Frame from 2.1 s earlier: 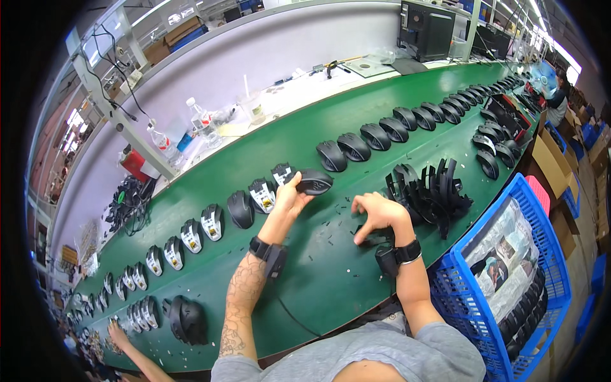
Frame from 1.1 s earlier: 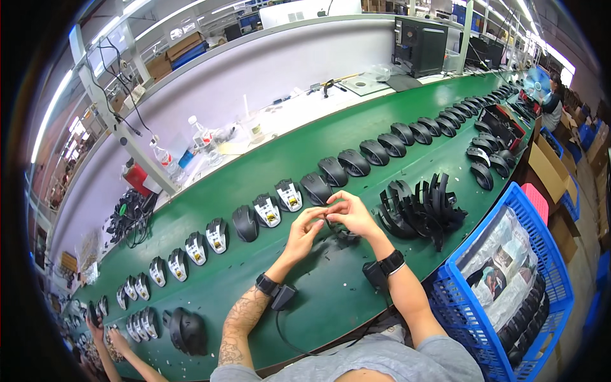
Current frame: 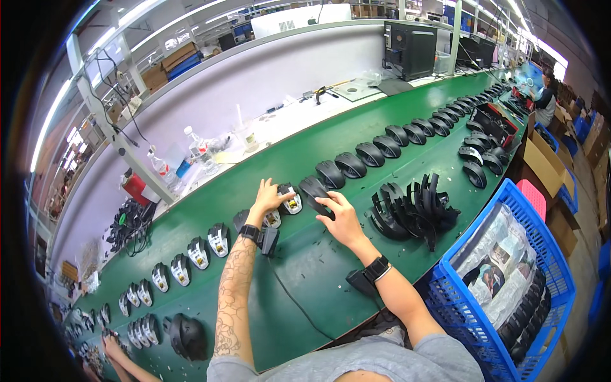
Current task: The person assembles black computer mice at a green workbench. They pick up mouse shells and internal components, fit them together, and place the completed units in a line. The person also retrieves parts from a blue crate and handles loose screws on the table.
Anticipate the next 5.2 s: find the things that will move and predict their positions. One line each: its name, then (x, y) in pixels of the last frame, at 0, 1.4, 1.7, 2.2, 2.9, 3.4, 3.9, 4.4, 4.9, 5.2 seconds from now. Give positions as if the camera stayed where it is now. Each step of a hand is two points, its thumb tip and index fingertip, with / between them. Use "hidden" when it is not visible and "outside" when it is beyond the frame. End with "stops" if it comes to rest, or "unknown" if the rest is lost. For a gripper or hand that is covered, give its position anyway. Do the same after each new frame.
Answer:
black mouse top shell: (322, 205) (290, 210) (290, 213) (294, 216) (297, 206) (309, 197) (316, 193) stops
mouse body with white insert: (291, 199) (287, 212) (288, 215) (293, 218) (296, 207) (309, 197) (316, 193) stops
left hand: (293, 197)/(279, 184) (297, 212)/(279, 197) (300, 215)/(282, 199) (278, 205)/(292, 204) (292, 196)/(296, 197) (307, 189)/(293, 177) (326, 198)/(333, 201) (310, 198)/(316, 197) (394, 308)/(420, 306) (386, 343)/(412, 346)
right hand: (321, 218)/(320, 199) (314, 214)/(315, 206) (322, 210)/(317, 220) (321, 209)/(318, 221) (352, 206)/(357, 199) (367, 208)/(364, 197) (336, 204)/(336, 187) (328, 217)/(323, 194) (328, 207)/(332, 192) (343, 192)/(359, 179)

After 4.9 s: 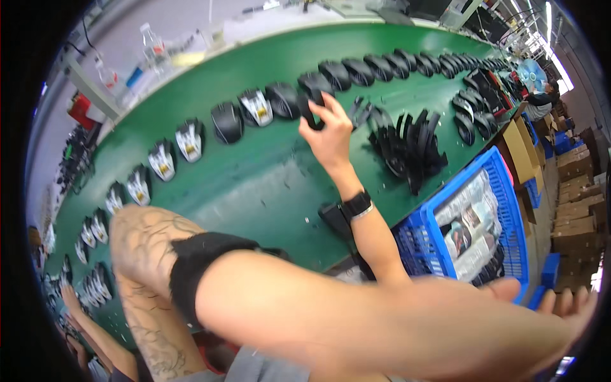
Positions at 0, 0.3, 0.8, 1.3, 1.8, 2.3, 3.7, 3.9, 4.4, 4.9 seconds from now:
mouse body with white insert: (255, 107) (255, 107) (255, 107) (255, 107) (255, 107) (277, 89) (254, 114) (257, 117) (266, 124) (276, 123)
black mouse top shell: (311, 111) (317, 124) (321, 126) (329, 127) (331, 113) (338, 99) (260, 114) (262, 117) (267, 122) (277, 122)
left hand: (408, 277)/(445, 281) (383, 314)/(415, 321) (393, 323)/(429, 329) (369, 322)/(411, 331) (268, 99)/(254, 77) (281, 100)/(253, 75) (263, 122)/(251, 109) (265, 124)/(255, 112) (245, 114)/(263, 117) (256, 115)/(266, 118)
right hand: (300, 120)/(307, 102) (319, 105)/(339, 94) (339, 101)/(351, 95) (332, 102)/(343, 93) (329, 103)/(336, 97) (309, 110)/(328, 89) (293, 121)/(281, 131) (294, 123)/(282, 132) (297, 117)/(289, 133) (333, 127)/(338, 117)

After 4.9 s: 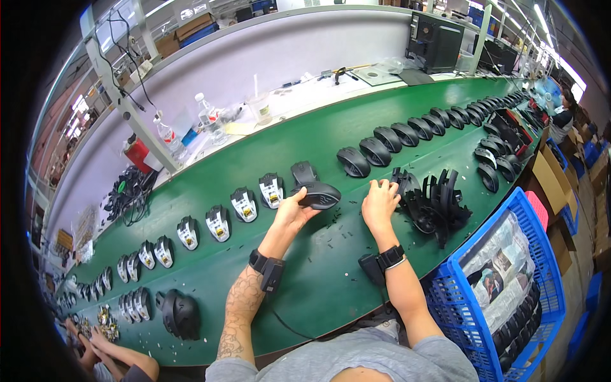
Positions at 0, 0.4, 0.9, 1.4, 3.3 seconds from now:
mouse body with white insert: (319, 196) (336, 179) (349, 163) stops
black mouse top shell: (320, 195) (339, 180) (349, 163) stops
mouse body with white insert: (272, 190) (272, 190) (272, 190) (272, 190) (304, 199)
black mouse top shell: (396, 183) (396, 185) (354, 180) (335, 187) (317, 200)
left hand: (303, 186)/(312, 189) (329, 164)/(320, 163) (331, 159)/(338, 163) (320, 170)/(328, 176) (320, 203)/(306, 189)
right hand: (370, 195)/(373, 185) (370, 196)/(370, 184) (373, 179)/(372, 165) (333, 203)/(339, 170) (315, 216)/(322, 191)

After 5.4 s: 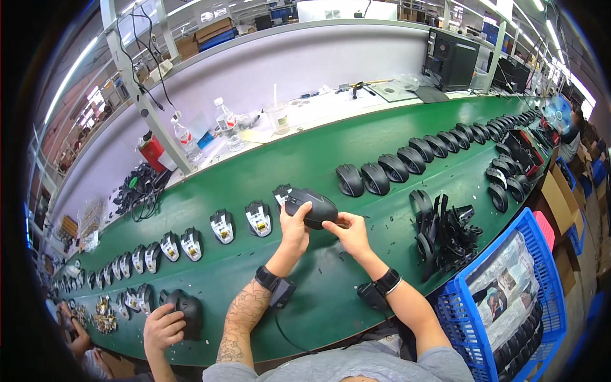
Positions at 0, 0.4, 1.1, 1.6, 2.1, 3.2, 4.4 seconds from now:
mouse body with white insert: (310, 208) (310, 208) (324, 210) (338, 200) (344, 196) (382, 187) (382, 187)
black mouse top shell: (314, 208) (314, 208) (325, 208) (339, 200) (347, 197) (382, 187) (382, 187)
mouse body with white insert: (283, 195) (283, 195) (283, 195) (283, 195) (283, 195) hidden (315, 192)
black mouse top shell: hidden hidden hidden hidden (424, 244) (321, 204) (341, 201)
left hand: (308, 203)/(300, 196) (309, 204)/(302, 197) (292, 196)/(314, 211) (325, 208)/(326, 227) (413, 240)/(422, 229) (319, 217)/(319, 184) (316, 192)/(296, 177)
right hand: (324, 223)/(327, 220) (323, 225)/(327, 216) (336, 215)/(338, 213) (340, 207)/(352, 205) (336, 216)/(349, 190) (354, 213)/(365, 192) (339, 213)/(344, 193)

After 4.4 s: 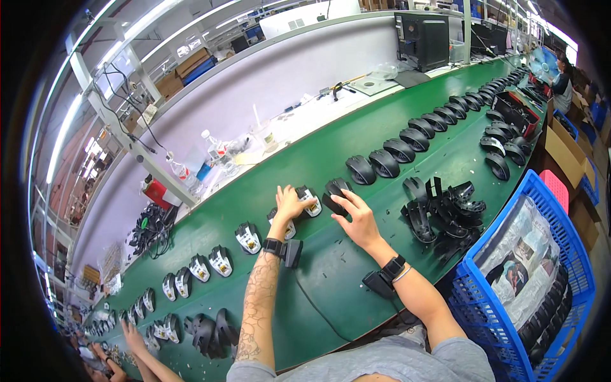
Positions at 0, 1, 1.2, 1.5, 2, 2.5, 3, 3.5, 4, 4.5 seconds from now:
mouse body with white insert: (308, 201) (316, 208) (321, 210) (322, 212) (313, 210) (314, 212) (319, 214) (328, 205) (350, 189) (350, 189)
black mouse top shell: (335, 204) (326, 210) (327, 212) (328, 213) (316, 210) (318, 212) (320, 212) (328, 203) (350, 189) (350, 189)
left hand: (315, 199)/(295, 189) (303, 197)/(313, 194) (309, 205)/(313, 197) (331, 216)/(313, 201) (317, 210)/(306, 197) (315, 209)/(307, 201) (292, 204)/(307, 208) (328, 210)/(334, 220) (338, 169)/(332, 165) (376, 133)/(376, 128)
right hand: (337, 216)/(336, 196) (325, 227)/(334, 200) (326, 229)/(334, 204) (328, 230)/(333, 206) (341, 207)/(337, 215) (336, 212)/(334, 218) (338, 209)/(336, 217) (349, 201)/(345, 212) (357, 195)/(359, 192) (367, 182)/(365, 181)

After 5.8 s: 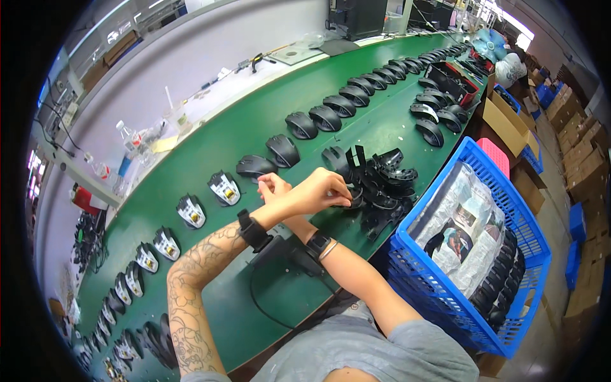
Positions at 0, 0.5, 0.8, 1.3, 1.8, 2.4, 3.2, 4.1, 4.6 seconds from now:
black mouse top shell: (353, 197) (237, 195) (263, 207) (258, 188) (263, 192) (246, 188) (265, 167) (284, 156) (281, 161)
left hand: (347, 205)/(348, 196) (247, 223)/(249, 213) (124, 225)/(139, 197) unknown
right hand: (257, 183)/(258, 180) (253, 185)/(238, 187) (256, 192)/(256, 173) (259, 188)/(259, 170) (263, 189)/(263, 169) (255, 206)/(248, 174) (267, 179)/(260, 157) (280, 170)/(289, 141) (279, 174)/(288, 147)

